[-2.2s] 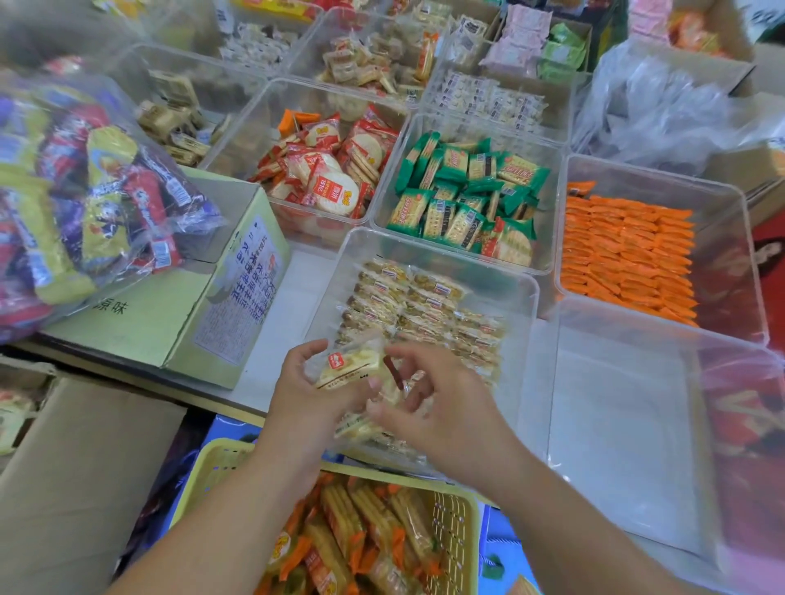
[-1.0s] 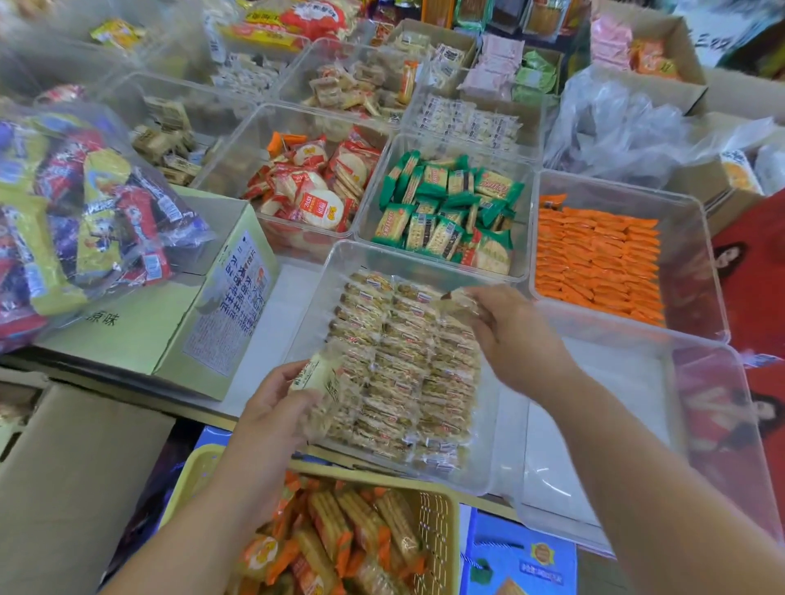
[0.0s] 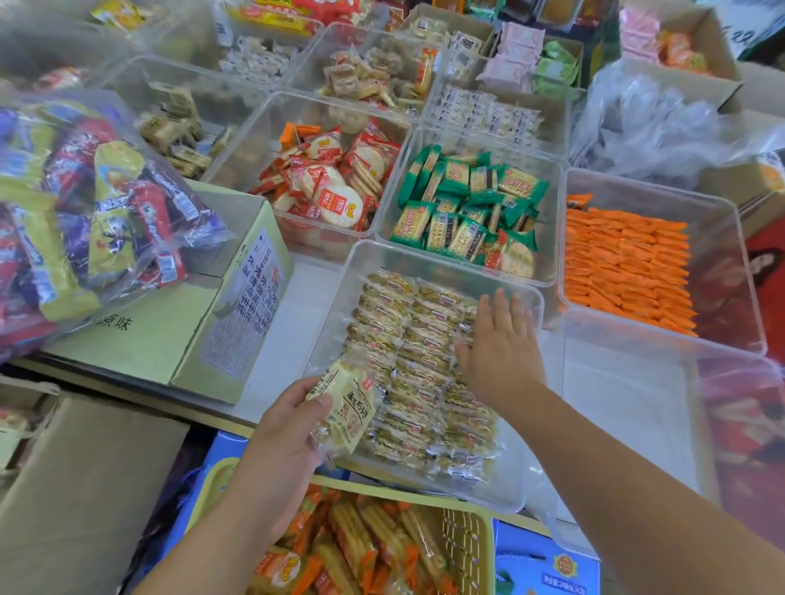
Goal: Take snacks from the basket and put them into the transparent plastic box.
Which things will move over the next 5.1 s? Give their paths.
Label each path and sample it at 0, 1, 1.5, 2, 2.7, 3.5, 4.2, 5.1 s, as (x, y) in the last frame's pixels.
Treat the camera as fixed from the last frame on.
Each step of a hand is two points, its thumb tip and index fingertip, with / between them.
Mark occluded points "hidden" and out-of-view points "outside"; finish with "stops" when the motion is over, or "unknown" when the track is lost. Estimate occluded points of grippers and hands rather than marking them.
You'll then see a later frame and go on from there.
cream-labelled cracker packet: (346, 405) (325, 404) (358, 481) (386, 465) (332, 441) hidden hidden hidden
left hand: (329, 396)/(346, 388) (279, 375)/(322, 373) (341, 442)/(370, 446) (290, 401)/(301, 401) (295, 441)/(304, 415) outside outside outside
right hand: (458, 335)/(487, 294) (436, 336)/(478, 322) (443, 502)/(380, 435) (428, 483)/(419, 443) (327, 471)/(330, 432) outside outside outside

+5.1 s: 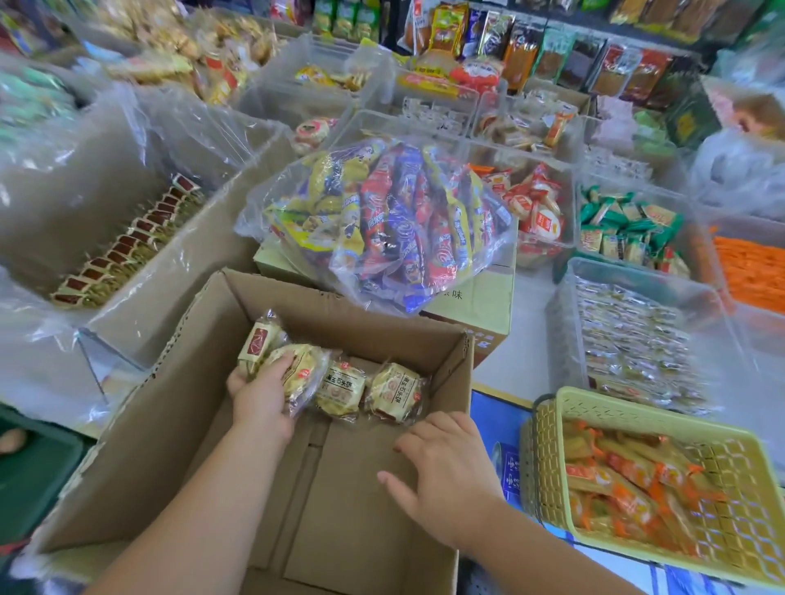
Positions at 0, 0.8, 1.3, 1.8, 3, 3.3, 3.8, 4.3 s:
cream-labelled cracker packet: (298, 374) (580, 494) (709, 381) (601, 370) hidden hidden hidden hidden
cream-labelled cracker packet: (259, 343) (552, 414) (583, 384) (585, 369) (688, 392) (705, 397) (697, 397) (701, 423)
cream-labelled cracker packet: hidden hidden (617, 436) (623, 419) (700, 444) (693, 447) (678, 447) (651, 421)
left hand: (296, 351)/(256, 355) (560, 445)/(542, 420) (586, 408)/(576, 389) (602, 395)/(570, 368) (685, 422)/(672, 370) (705, 434)/(653, 387) (676, 424)/(650, 374) (647, 428)/(686, 385)
right hand: (377, 467)/(399, 457) (630, 520)/(601, 480) (731, 392)/(729, 368) (620, 377)/(606, 358) (716, 407)/(715, 382) (741, 411)/(754, 369) (716, 419)/(759, 408) (712, 456)/(683, 366)

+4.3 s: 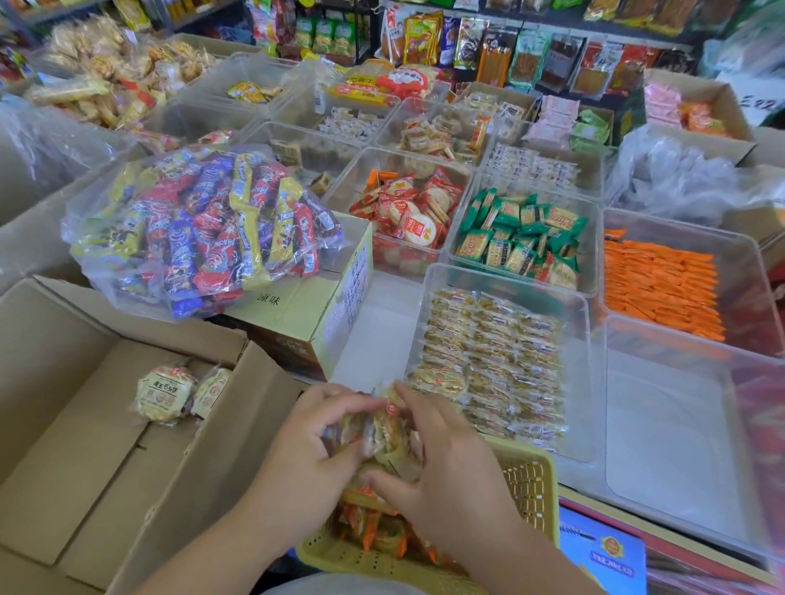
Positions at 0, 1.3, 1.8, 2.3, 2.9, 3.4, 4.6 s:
cream-labelled cracker packet: (390, 439) (440, 370) hidden hidden hidden hidden hidden
cream-labelled cracker packet: (348, 434) (332, 429) (405, 416) (440, 401) (486, 326) (436, 348) hidden
left hand: (363, 443)/(384, 398) (318, 424)/(312, 378) (391, 403)/(392, 373) (422, 396)/(426, 397) (425, 387)/(396, 355) (429, 400)/(400, 368) (176, 379)/(158, 380)
right hand: (362, 475)/(389, 377) (430, 376)/(434, 346) (413, 456)/(417, 392) (479, 389)/(459, 384) (489, 349)/(488, 319) (436, 355)/(443, 346) (172, 438)/(186, 416)

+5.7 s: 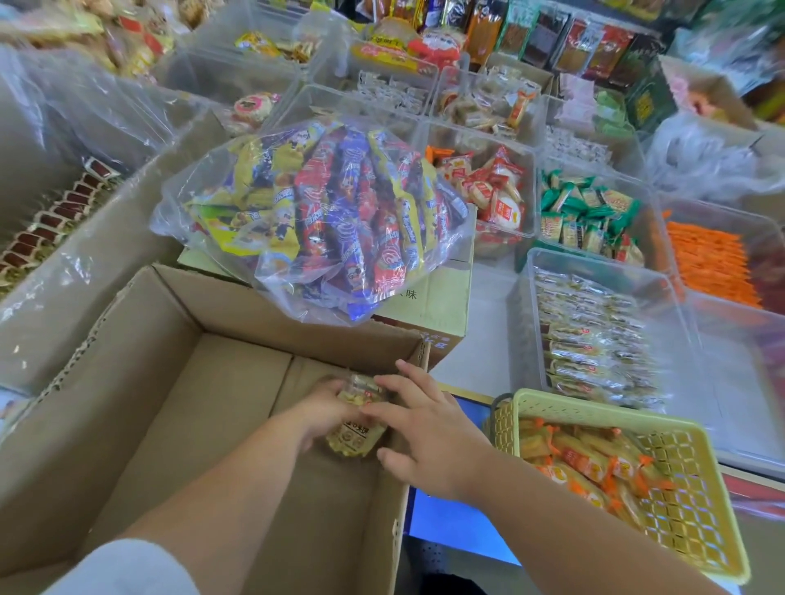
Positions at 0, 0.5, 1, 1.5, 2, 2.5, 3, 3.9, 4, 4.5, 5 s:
cream-labelled cracker packet: hidden hidden hidden (715, 420) (731, 405) (716, 361) (698, 342) (575, 297) (579, 293) (566, 317) hidden
cream-labelled cracker packet: (356, 421) (350, 440) (366, 502) (626, 466) (633, 410) (609, 392) (594, 399) (565, 404) (565, 403) (567, 412) (582, 404)
cream-labelled cracker packet: hidden hidden (416, 419) (665, 406) (675, 370) (652, 351) (632, 359) (599, 363) (600, 363) (601, 370) hidden
left hand: (379, 422)/(370, 397) (369, 433)/(361, 409) (391, 510)/(387, 444) (725, 460)/(626, 399) (683, 372)/(655, 352) (670, 363)/(614, 336) (651, 372)/(584, 346) (591, 382)/(577, 366) (588, 381)/(580, 364) (590, 392)/(586, 376) (638, 376)/(580, 362)
right hand: (380, 448)/(360, 401) (387, 449)/(363, 395) (486, 423)/(460, 371) (714, 476)/(708, 399) (713, 404)/(730, 377) (743, 349)/(727, 328) (714, 335)/(727, 308) (610, 306)/(592, 302) (601, 294)/(598, 298) (576, 317)/(555, 311) (670, 372)/(630, 336)

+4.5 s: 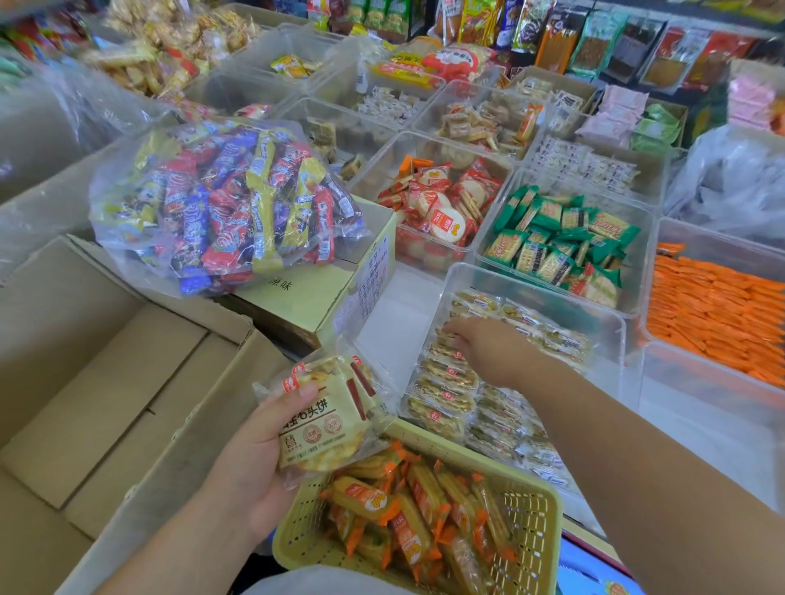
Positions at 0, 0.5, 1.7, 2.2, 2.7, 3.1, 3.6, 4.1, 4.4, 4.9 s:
cream-labelled cracker packet: (319, 417) (333, 413) (499, 303) (456, 320) hidden hidden hidden hidden hidden hidden
cream-labelled cracker packet: hidden hidden (368, 355) (344, 372) (400, 376) (504, 326) (457, 313) hidden hidden hidden
cream-labelled cracker packet: (363, 380) hidden hidden hidden (390, 325) (379, 328) (344, 358) (408, 380) (462, 379) (470, 291)
left hand: (316, 396)/(338, 382) (345, 385)/(349, 368) (351, 347)/(353, 325) (323, 362)/(331, 346) (412, 396)/(400, 358) (412, 399)/(402, 340) (354, 371)/(344, 344) (401, 378)/(406, 358) (431, 335)/(446, 331) (444, 415)/(403, 373)
right hand: (458, 339)/(444, 329) (385, 390)/(385, 347) (501, 312)/(494, 291) (454, 328)/(454, 308) (432, 351)/(392, 365) (506, 316)/(503, 310) (456, 310)/(464, 301) (457, 395)/(422, 347) (494, 389)/(480, 354) (471, 285)/(483, 293)

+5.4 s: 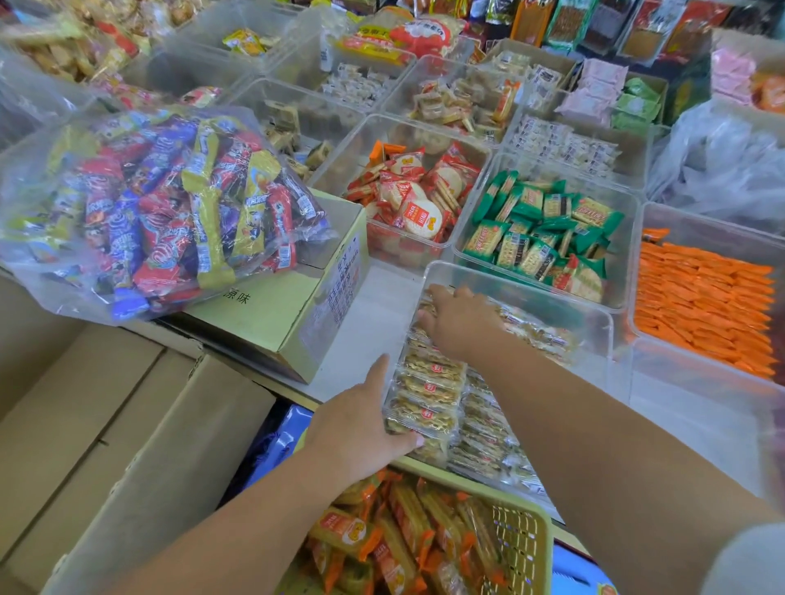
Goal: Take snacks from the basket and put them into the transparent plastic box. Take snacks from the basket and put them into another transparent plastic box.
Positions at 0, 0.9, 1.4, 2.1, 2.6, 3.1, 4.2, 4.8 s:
cream-labelled cracker packet: (429, 307) (451, 307) stops
bunch of orange-ended snack packets: hidden hidden (364, 521) (355, 519) (319, 543) outside outside outside
bunch of orange-ended snack packets: hidden hidden (412, 534) (406, 525) (407, 525) outside outside outside
left hand: (425, 433)/(387, 348) (415, 451)/(400, 394) (360, 591)/(377, 466) (357, 538)/(366, 498) (351, 556)/(347, 536) outside outside outside/(710, 560)
right hand: (420, 310)/(434, 287) (474, 382)/(475, 351) (389, 553)/(438, 482) (373, 587)/(439, 500) (387, 588)/(428, 508) outside outside (769, 573)/(742, 551)

